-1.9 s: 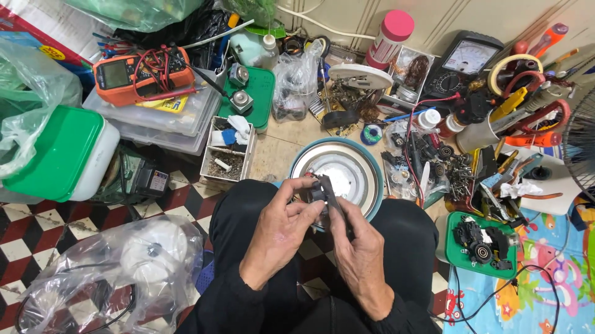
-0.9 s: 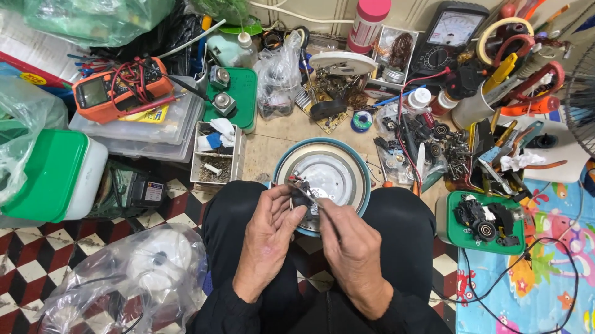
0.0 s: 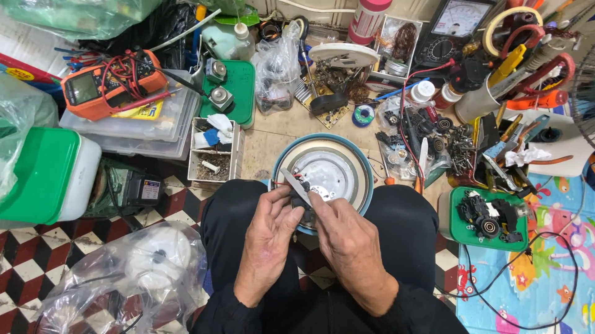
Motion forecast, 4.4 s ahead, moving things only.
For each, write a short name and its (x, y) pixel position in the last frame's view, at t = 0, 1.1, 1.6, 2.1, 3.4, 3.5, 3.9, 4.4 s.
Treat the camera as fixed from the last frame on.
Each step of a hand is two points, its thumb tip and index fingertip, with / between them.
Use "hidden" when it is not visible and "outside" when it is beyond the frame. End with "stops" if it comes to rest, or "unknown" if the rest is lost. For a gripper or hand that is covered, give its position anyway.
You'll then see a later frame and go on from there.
left hand: (299, 210)/(294, 188) (292, 206)/(291, 186) (290, 205)/(287, 187) (289, 205)/(288, 188) (288, 203)/(288, 188) (290, 204)/(288, 186) (294, 206)/(290, 187) (292, 208)/(289, 189)
right hand: (320, 210)/(312, 192) (310, 203)/(305, 191) (312, 212)/(308, 190) (311, 210)/(302, 191) (316, 211)/(308, 194) (309, 203)/(303, 187) (306, 210)/(303, 193) (314, 201)/(307, 206)

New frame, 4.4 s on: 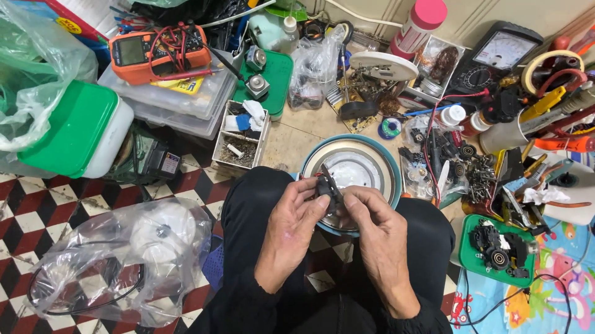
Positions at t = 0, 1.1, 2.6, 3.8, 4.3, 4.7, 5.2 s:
gray sandpaper strip: (332, 185) (379, 195) (356, 200) (332, 182) (331, 174) (332, 181) (333, 183)
right hand: (348, 197)/(339, 202) (388, 208)/(383, 187) (350, 216)/(359, 203) (343, 208)/(343, 193) (339, 202)/(339, 185) (346, 207)/(344, 186) (346, 206)/(346, 189)

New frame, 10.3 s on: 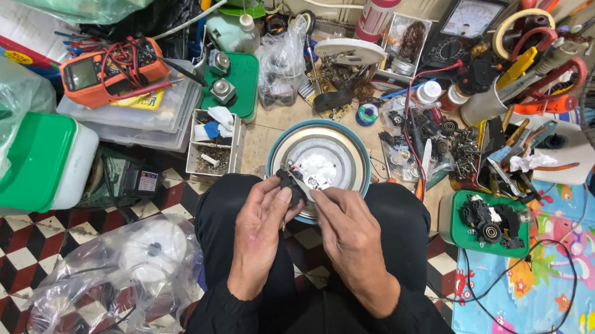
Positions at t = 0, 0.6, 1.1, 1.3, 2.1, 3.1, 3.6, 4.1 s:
black plastic kettle switch assembly: (290, 185) (288, 184) (290, 184) (288, 184) (291, 183) (294, 184) (303, 190) (293, 183)
gray sandpaper strip: (300, 184) (298, 182) (295, 179) (299, 184) (298, 182) (403, 161) (500, 145) (582, 193)
left hand: (285, 193)/(286, 179) (284, 192)/(285, 178) (285, 194)/(286, 178) (283, 192)/(283, 176) (285, 193)/(286, 178) (283, 195)/(284, 168) (296, 202)/(295, 172) (285, 193)/(285, 169)
right hand: (317, 205)/(313, 190) (312, 202)/(309, 186) (308, 196)/(305, 182) (316, 204)/(313, 189) (312, 199)/(308, 186) (423, 195)/(422, 182) (513, 173)/(513, 166) outside

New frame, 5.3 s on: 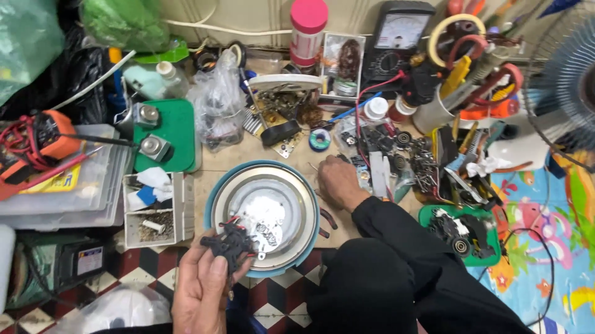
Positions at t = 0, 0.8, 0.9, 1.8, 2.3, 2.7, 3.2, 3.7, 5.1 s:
black plastic kettle switch assembly: (230, 243) (231, 246) (228, 248) (236, 260) (229, 265) (231, 264) (230, 264) (230, 263) (232, 241)
thin metal tool with wire loop handle: (316, 171) (518, 163) (466, 172) (313, 263) (306, 274) (305, 274) (306, 271) (306, 270) (335, 205)
left hand: (218, 260)/(211, 234) (219, 264)/(218, 232) (219, 266)/(216, 236) (233, 279)/(231, 245) (230, 284)/(226, 251) (232, 283)/(226, 251) (230, 283)/(226, 251) (230, 282)/(226, 250) (226, 260)/(221, 229)
right hand: (322, 177)/(328, 181) (462, 158)/(442, 134) (406, 194)/(394, 170) (271, 258)/(268, 250) (267, 268)/(265, 257) (265, 269)/(263, 256) (269, 266)/(265, 257) (268, 266)/(264, 254) (342, 206)/(344, 211)

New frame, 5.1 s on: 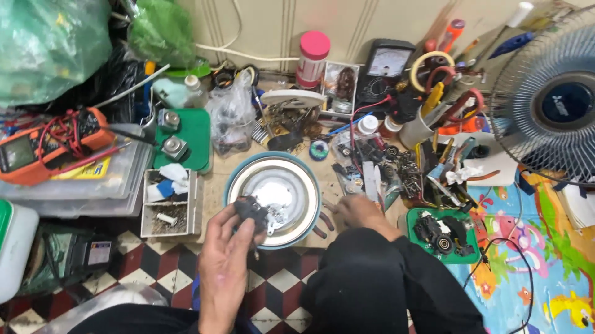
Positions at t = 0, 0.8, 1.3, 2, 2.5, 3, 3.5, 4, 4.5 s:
black plastic kettle switch assembly: (251, 212) (234, 196) (242, 205) (245, 204) (241, 202) (244, 206) (237, 209) (245, 204) (244, 202)
red multimeter probe: hidden (358, 270) (358, 270) (372, 271) (429, 324) (390, 294) (435, 253) (392, 254) hidden
black multimeter probe: hidden (396, 274) (396, 274) (396, 274) (396, 274) (382, 286) (368, 264) (351, 239) hidden
left hand: (248, 224)/(241, 205) (229, 207)/(218, 192) (237, 214)/(227, 200) (247, 213)/(223, 200) (243, 211)/(220, 200) (243, 218)/(229, 199) (230, 223)/(230, 199) (237, 215)/(236, 192) (255, 209)/(245, 193)
right hand: (337, 208)/(339, 214) (426, 206)/(419, 207) (368, 275)/(363, 272) (381, 273)/(364, 286) (427, 308)/(428, 313) (381, 297)/(388, 296) (420, 246)/(418, 245) (381, 258)/(378, 251) (367, 254)/(359, 237)

